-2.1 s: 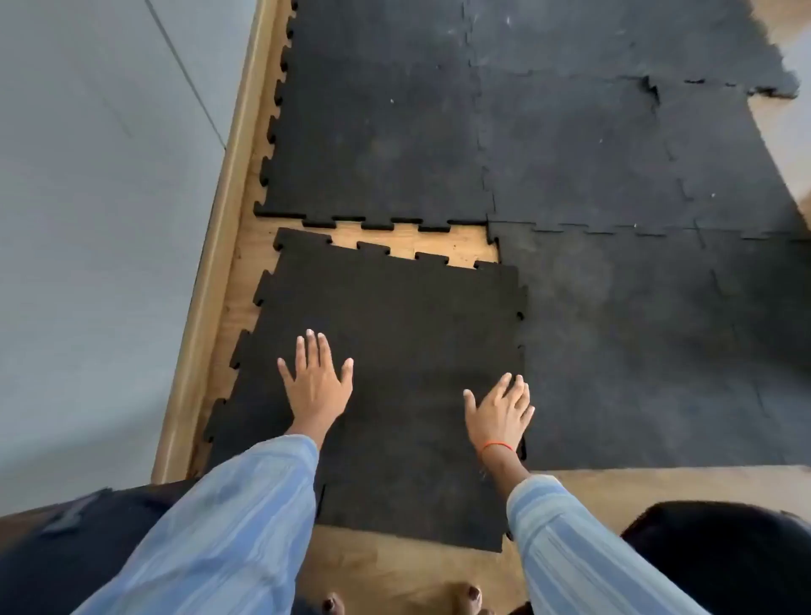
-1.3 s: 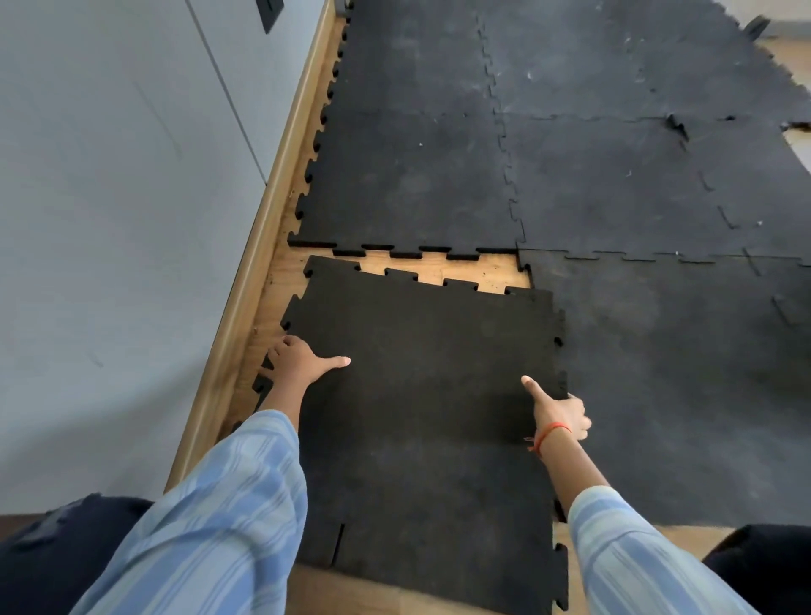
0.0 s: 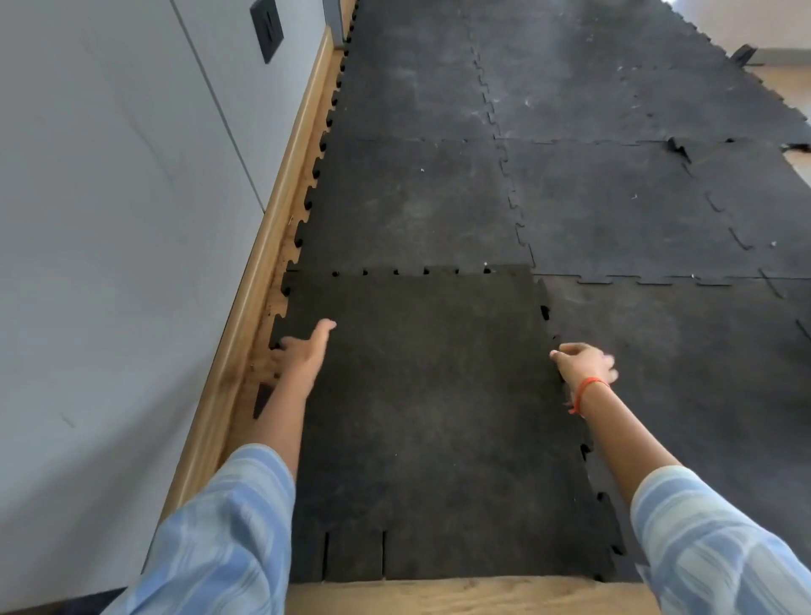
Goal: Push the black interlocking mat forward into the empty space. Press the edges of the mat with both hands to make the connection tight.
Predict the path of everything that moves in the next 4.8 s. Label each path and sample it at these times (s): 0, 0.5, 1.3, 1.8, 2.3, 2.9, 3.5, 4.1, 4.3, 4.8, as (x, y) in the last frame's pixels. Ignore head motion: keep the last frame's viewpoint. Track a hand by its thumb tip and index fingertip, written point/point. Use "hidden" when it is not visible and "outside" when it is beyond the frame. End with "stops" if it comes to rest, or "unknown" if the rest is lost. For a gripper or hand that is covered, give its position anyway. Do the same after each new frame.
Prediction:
black interlocking mat tile: (418, 402) (411, 404) (408, 403) (405, 402) (407, 401) (407, 400) stops
left hand: (330, 323)/(281, 341) (415, 382)/(365, 340) (411, 406)/(365, 349) (420, 400)/(364, 348) (420, 398)/(363, 348) (424, 395)/(368, 348) (424, 394)/(367, 347) (425, 395)/(368, 348) (425, 395)/(368, 348) (427, 396)/(376, 355)
right hand: (549, 348)/(559, 347) (523, 373)/(573, 340) (497, 393)/(547, 338) (497, 401)/(557, 366) (500, 402)/(557, 359) (505, 392)/(556, 355) (502, 381)/(557, 348) (524, 403)/(568, 374) (530, 399)/(574, 374) (535, 460)/(566, 432)

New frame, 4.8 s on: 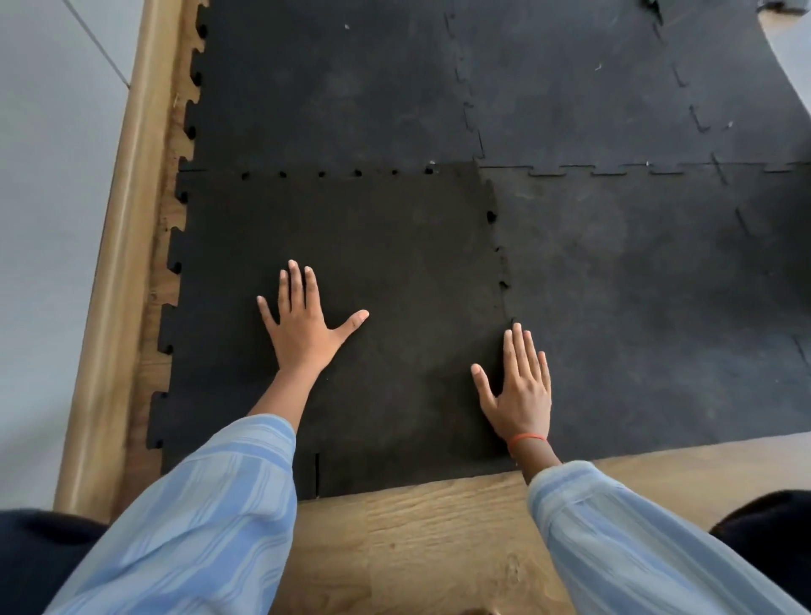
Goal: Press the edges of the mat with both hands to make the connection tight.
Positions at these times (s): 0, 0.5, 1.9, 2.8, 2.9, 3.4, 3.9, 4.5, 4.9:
black interlocking mat tile: (337, 316) (337, 319) (342, 320) (343, 314) (344, 315) (343, 314) (345, 313) (350, 305) (349, 304)
left hand: (365, 312)/(305, 270) (365, 311)/(309, 272) (361, 321)/(308, 268) (357, 252)/(315, 235) (357, 251)/(317, 232) (334, 249)/(308, 223) (335, 251)/(309, 224) (323, 204)/(306, 172) (293, 198)/(257, 168)
right hand: (478, 367)/(510, 336) (458, 309)/(499, 281) (468, 327)/(499, 251) (435, 216)/(489, 191) (436, 208)/(485, 183) (415, 180)/(447, 157) (364, 191)/(375, 162) (349, 202)/(349, 171) (378, 194)/(405, 164)

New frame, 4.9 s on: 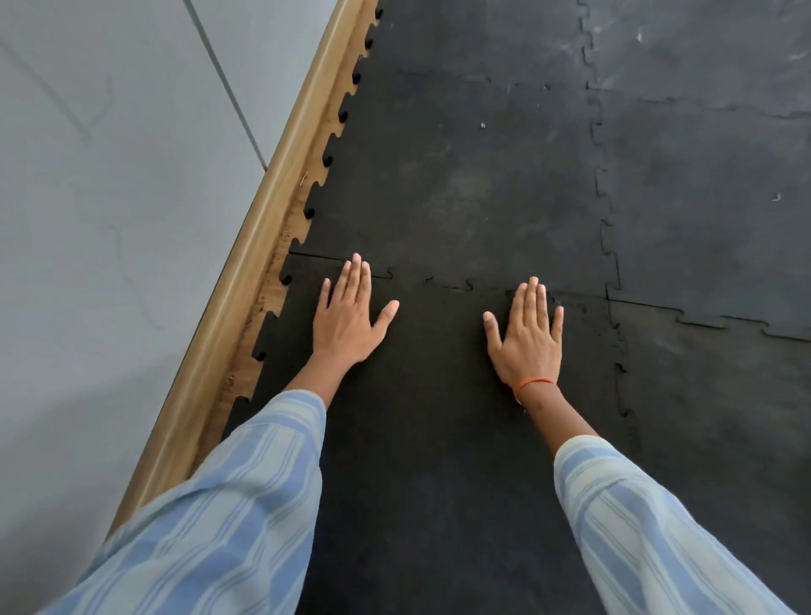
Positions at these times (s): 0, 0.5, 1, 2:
black interlocking mat tile: (428, 434) (426, 442) (415, 442) (412, 454)
left hand: (394, 303)/(364, 262) (429, 323)/(394, 274) (522, 351)/(503, 298) (528, 445)/(506, 387)
right hand: (487, 314)/(523, 283) (530, 326)/(583, 305) (571, 345)/(617, 326) (585, 512)/(633, 492)

